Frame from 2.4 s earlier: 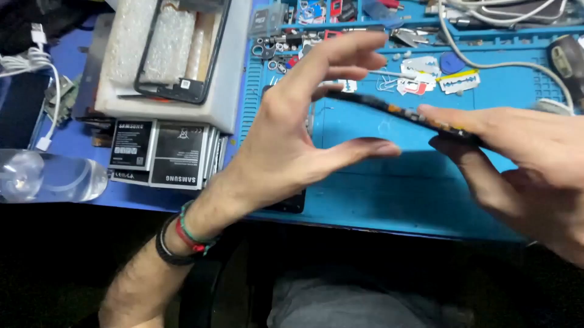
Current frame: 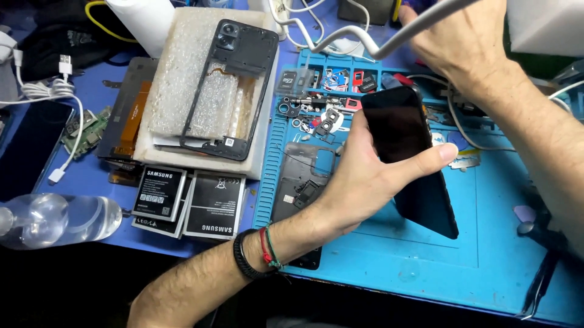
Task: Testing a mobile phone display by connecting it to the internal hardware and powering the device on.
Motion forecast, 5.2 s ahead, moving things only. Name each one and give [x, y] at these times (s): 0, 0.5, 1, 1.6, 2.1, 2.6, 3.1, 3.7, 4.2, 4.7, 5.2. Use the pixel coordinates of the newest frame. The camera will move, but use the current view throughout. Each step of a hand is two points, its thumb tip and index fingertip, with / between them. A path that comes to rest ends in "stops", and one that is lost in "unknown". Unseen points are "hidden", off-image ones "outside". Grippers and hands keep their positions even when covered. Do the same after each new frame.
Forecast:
black Motorola smartphone: [409, 162] [410, 160] [413, 162] [412, 162] [407, 147] [403, 146] [406, 149] [411, 156] [416, 158] [414, 169] [415, 162]
left hand: [450, 152]/[419, 104] [450, 150]/[418, 105] [454, 153]/[415, 107] [454, 155]/[418, 109] [441, 137]/[395, 105] [425, 124]/[402, 100] [422, 126]/[400, 108] [411, 117]/[397, 104] [423, 129]/[405, 106] [414, 172]/[435, 113] [430, 142]/[406, 102]

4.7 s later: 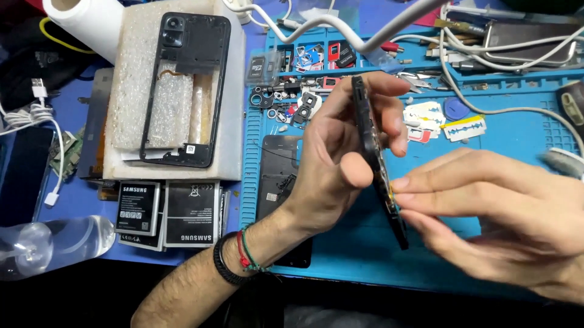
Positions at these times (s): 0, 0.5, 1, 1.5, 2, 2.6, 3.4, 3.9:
black Motorola smartphone: [378, 162] [386, 150] [390, 153] [379, 153] [378, 154] [377, 155] stops
left hand: [356, 176]/[399, 89] [392, 127]/[366, 79] [413, 146]/[359, 82] [402, 130]/[347, 78] [398, 113]/[342, 79] [398, 118]/[343, 76] [387, 118]/[337, 79] [375, 123]/[334, 79]
right hand: [405, 206]/[404, 195] [429, 152]/[430, 159] [435, 145]/[435, 157] [420, 153]/[428, 165] [422, 142]/[419, 145] [417, 147]/[423, 162] [417, 141]/[422, 154] [424, 140]/[429, 150]

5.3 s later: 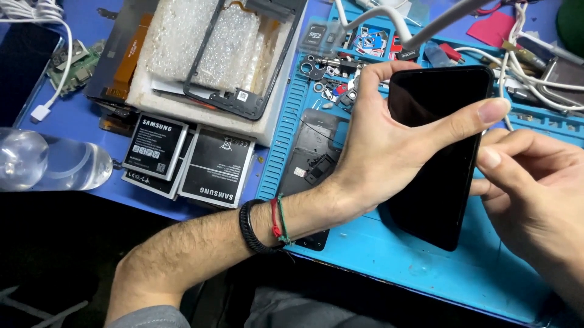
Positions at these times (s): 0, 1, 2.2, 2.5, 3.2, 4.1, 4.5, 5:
black Motorola smartphone: [433, 157] [431, 157] [431, 153] [436, 152] [445, 133] [435, 138] stops
left hand: [489, 117]/[419, 69] [489, 117]/[417, 68] [488, 113]/[406, 67] [477, 95]/[414, 63] [425, 68]/[437, 62] [424, 74]/[432, 71] [423, 73]/[431, 74] [400, 69]/[398, 53]
right hand: [479, 154]/[478, 162] [482, 152]/[479, 161] [459, 169]/[473, 167] [465, 152]/[485, 164] [489, 121]/[487, 135] [456, 142]/[468, 121] [452, 149]/[465, 125] [469, 129]/[469, 124]

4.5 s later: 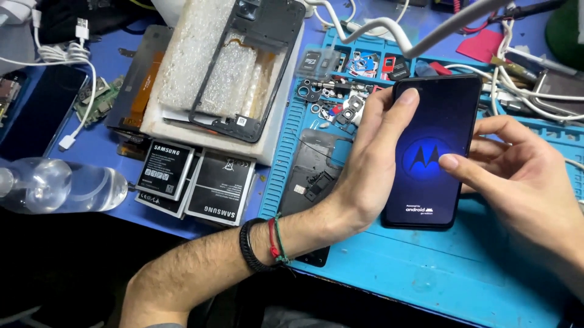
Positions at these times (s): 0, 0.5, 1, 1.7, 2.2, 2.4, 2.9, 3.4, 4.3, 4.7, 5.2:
left hand: [405, 94]/[417, 93] [382, 92]/[387, 75] [392, 93]/[419, 81] [395, 88]/[455, 84] [389, 90]/[416, 84] [384, 94]/[379, 88] [387, 94]/[385, 85] [390, 87]/[463, 90] [386, 88]/[445, 83] [383, 87]/[443, 87] [382, 86]/[447, 89]
right hand: [447, 163]/[460, 139] [462, 143]/[463, 138] [466, 139]/[465, 132] [461, 145]/[459, 132] [462, 146]/[463, 128] [462, 146]/[461, 130] [466, 144]/[464, 130] [506, 125]/[467, 128] [449, 157]/[466, 128] [469, 145]/[461, 121] [460, 154]/[460, 120]

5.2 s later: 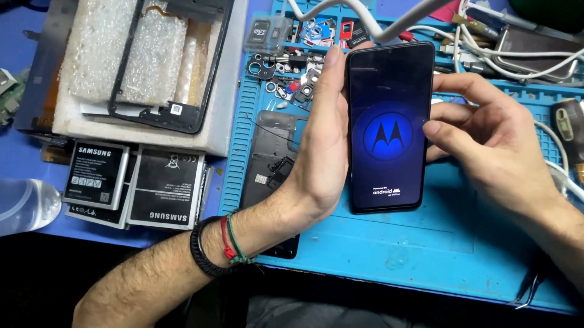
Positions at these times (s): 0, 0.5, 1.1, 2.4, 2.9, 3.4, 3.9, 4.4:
left hand: [335, 52]/[407, 50] [332, 72]/[348, 43] [333, 69]/[338, 45] [338, 54]/[400, 46] [336, 53]/[399, 46] [337, 51]/[404, 47] [337, 55]/[392, 48] [336, 55]/[390, 45]
right hand: [427, 123]/[424, 86] [425, 122]/[422, 89] [425, 122]/[424, 87] [428, 116]/[425, 91] [427, 116]/[426, 92] [427, 117]/[426, 92] [439, 107]/[427, 94] [435, 109]/[424, 94]

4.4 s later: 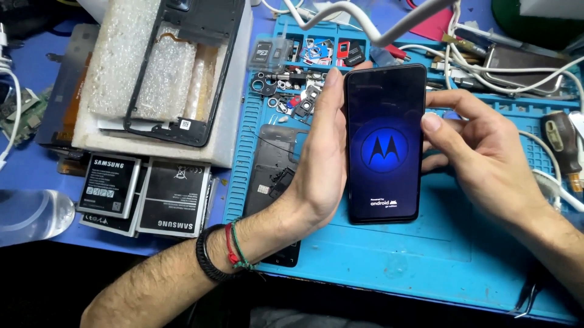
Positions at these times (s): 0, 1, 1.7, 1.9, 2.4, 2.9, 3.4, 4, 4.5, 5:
left hand: [330, 74]/[381, 64] [331, 75]/[383, 63] [332, 72]/[391, 67] [333, 74]/[392, 64] [332, 74]/[387, 61] [332, 73]/[400, 69] [329, 80]/[361, 61] [332, 74]/[396, 66] [331, 74]/[393, 63] [332, 75]/[391, 62]

